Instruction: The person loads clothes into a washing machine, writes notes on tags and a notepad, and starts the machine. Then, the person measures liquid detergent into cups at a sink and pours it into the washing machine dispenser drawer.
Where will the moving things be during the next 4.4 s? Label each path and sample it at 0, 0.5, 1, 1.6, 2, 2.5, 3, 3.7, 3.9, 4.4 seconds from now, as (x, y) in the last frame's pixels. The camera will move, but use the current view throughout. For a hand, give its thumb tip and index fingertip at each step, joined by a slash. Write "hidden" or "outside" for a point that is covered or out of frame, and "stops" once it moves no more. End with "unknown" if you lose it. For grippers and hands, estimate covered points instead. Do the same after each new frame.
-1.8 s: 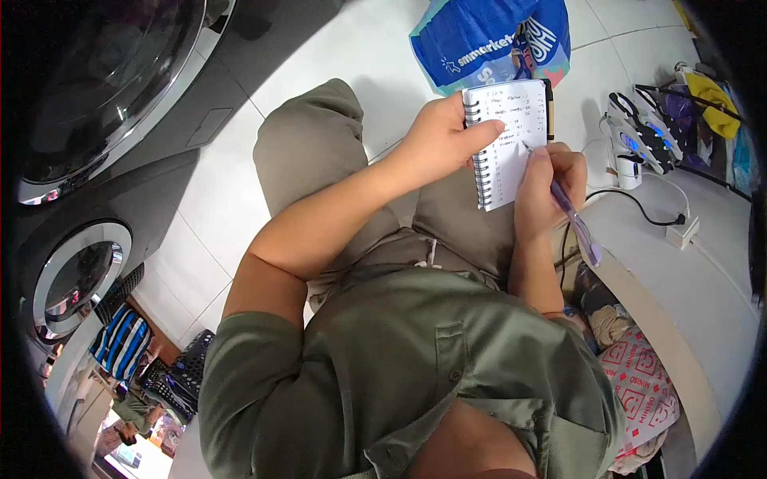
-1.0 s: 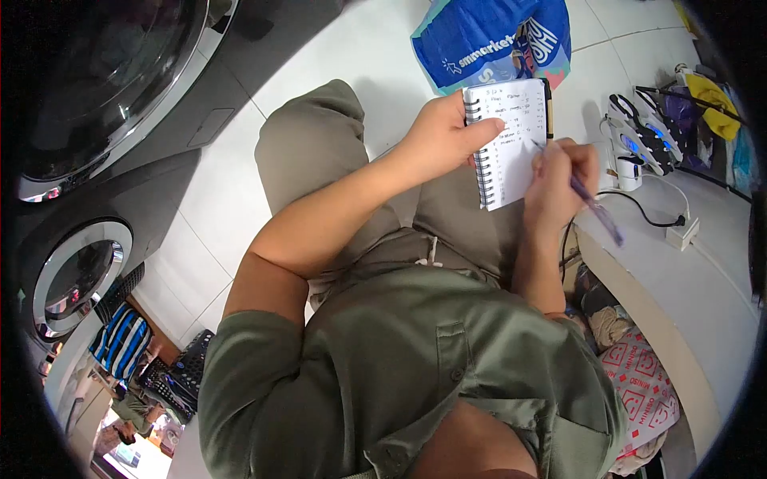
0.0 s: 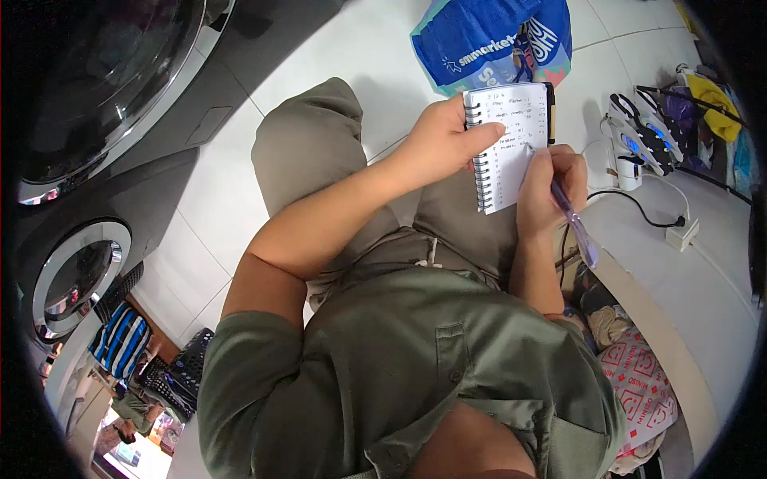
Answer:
small spiral notepad: (508, 145) (509, 144) (510, 150) (526, 152) (525, 150) (527, 149) (520, 149) (513, 149) stops
right hand: (544, 151)/(548, 169) (544, 151)/(549, 167) (552, 165)/(554, 176) (553, 167)/(558, 173) (552, 167)/(559, 173) (554, 168)/(560, 175) (549, 165)/(558, 172) (555, 161)/(560, 175) (550, 157)/(553, 172) (553, 155)/(558, 170)

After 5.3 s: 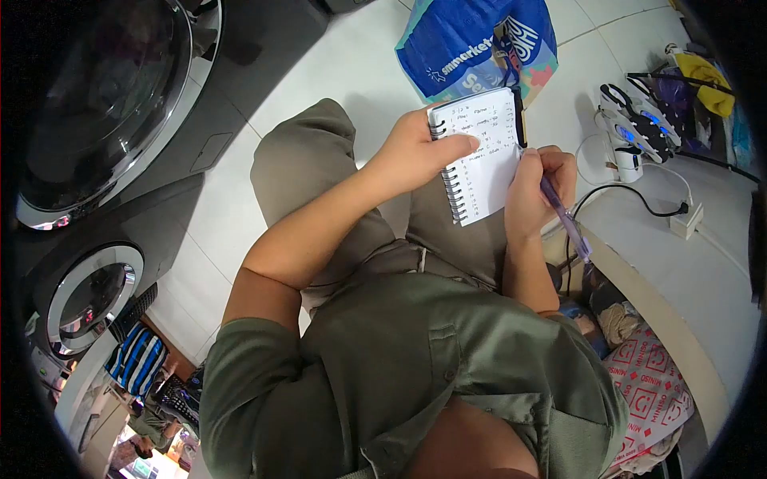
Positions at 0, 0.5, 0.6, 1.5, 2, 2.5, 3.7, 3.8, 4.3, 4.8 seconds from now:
small spiral notepad: (478, 154) (576, 208) (563, 220) (582, 246) (543, 208) (547, 208) (542, 205) (542, 204) (543, 205) (548, 209)
purple pen: (558, 207) (616, 246) (578, 268) (612, 266) (588, 258) (583, 261) (583, 261) (577, 265) (578, 261) (602, 264)
left hand: (475, 144)/(478, 128) (589, 199)/(581, 178) (597, 210)/(604, 172) (594, 241)/(598, 195) (546, 189)/(542, 164) (547, 191)/(552, 163) stops
right hand: (531, 151)/(537, 168) (596, 222)/(591, 212) (571, 238)/(568, 234) (589, 258)/(588, 248) (578, 216)/(591, 224) (573, 214)/(577, 228) (571, 211)/(574, 224) (570, 214)/(575, 226) (567, 212)/(572, 226) (604, 221)/(604, 219)

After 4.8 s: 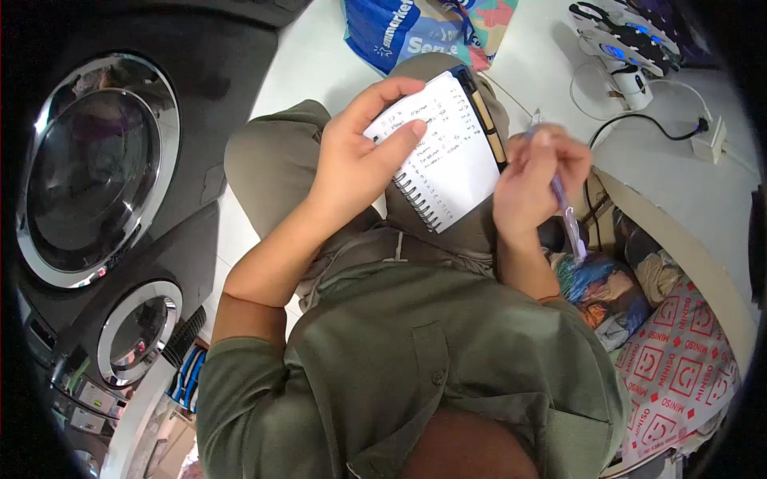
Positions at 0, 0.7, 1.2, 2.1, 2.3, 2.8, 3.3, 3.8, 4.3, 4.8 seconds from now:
small spiral notepad: (441, 148) (583, 189) (582, 186) hidden hidden hidden hidden hidden hidden hidden
left hand: (421, 124)/(417, 90) (374, 67)/(370, 2) (192, 175)/(167, 159) (188, 226)/(178, 226) (188, 231)/(180, 230) (192, 223)/(183, 222) (192, 222)/(184, 220) (190, 222)/(183, 220) (190, 217)/(184, 214) (191, 217)/(185, 214)
right hand: (546, 140)/(550, 138) (582, 199)/(575, 193) (587, 175)/(581, 172) unknown

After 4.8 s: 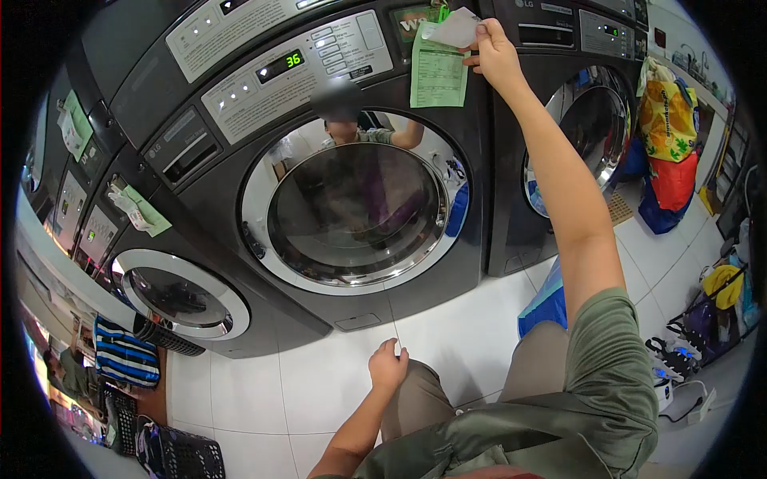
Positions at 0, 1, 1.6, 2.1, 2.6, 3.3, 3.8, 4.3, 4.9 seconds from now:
white paper tag with red writing: (454, 30) (464, 27) (462, 28) (461, 28) (458, 41) (453, 62) stops
blue shopping bag: (545, 302) (545, 302) (545, 302) (545, 302) (545, 302) (588, 282) (517, 264) (564, 246) hidden
right hand: (477, 27)/(473, 32) (483, 25)/(478, 30) (482, 27)/(475, 31) (479, 28)/(474, 31) (484, 273)/(492, 246) (597, 317)/(622, 317) (575, 331)/(575, 330) (676, 391)/(674, 398) (733, 228)/(729, 228)

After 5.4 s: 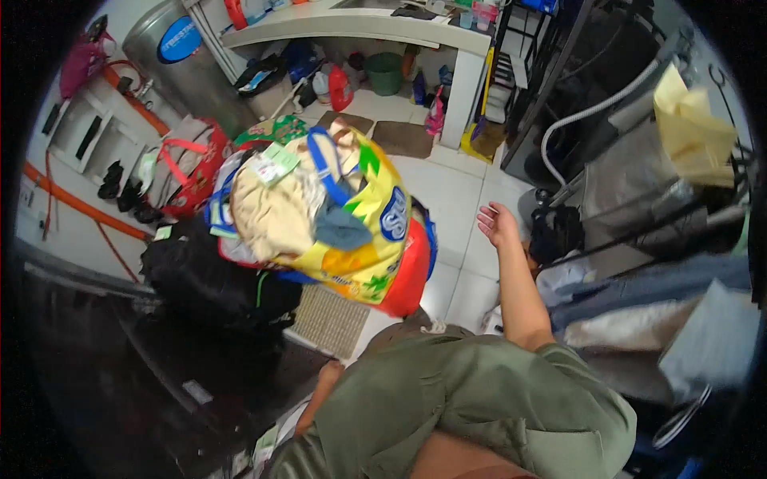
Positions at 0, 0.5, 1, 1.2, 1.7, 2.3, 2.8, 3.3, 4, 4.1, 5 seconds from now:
clear plastic measuring cup: (485, 14) (485, 14) hidden hidden hidden (247, 422) outside outside outside outside (320, 449)
left hand: (346, 369)/(340, 366) (354, 299)/(354, 309) (372, 320)/(374, 332) (411, 351)/(412, 367) (401, 418)/(403, 424) outside outside outside outside outside outside
right hand: (492, 205)/(489, 205) (491, 46)/(504, 44) (477, 26)/(488, 28) (475, 21)/(483, 23) (428, 51)/(441, 46) (272, 394)/(234, 359) outside outside outside outside (323, 447)/(328, 428)

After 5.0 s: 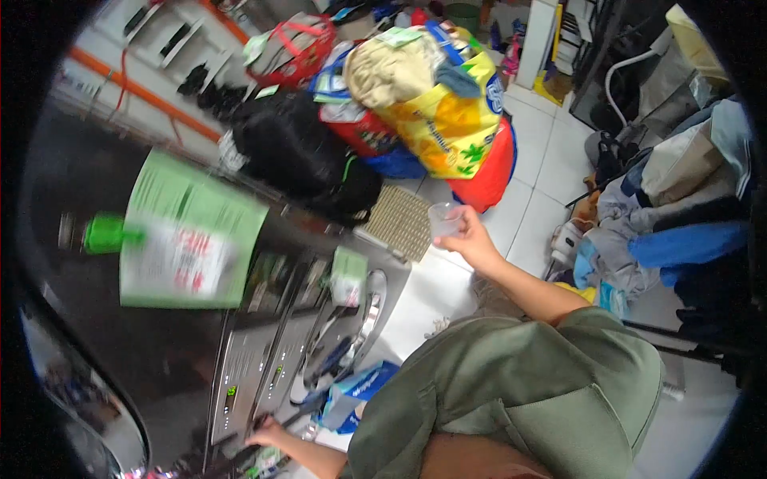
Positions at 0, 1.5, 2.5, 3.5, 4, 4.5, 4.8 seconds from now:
clear plastic measuring cup: (446, 223) outside stops
pink Surf fabric conditioner pouch: (513, 56) (513, 56) (499, 45) (596, 3) (605, 14) (607, 21) (606, 20)
left hand: (244, 441)/(246, 419) (514, 37)/(509, 40) outside/(514, 3) outside outside outside outside
right hand: (440, 239)/(450, 214) outside (518, 18)/(524, 15) outside outside stops

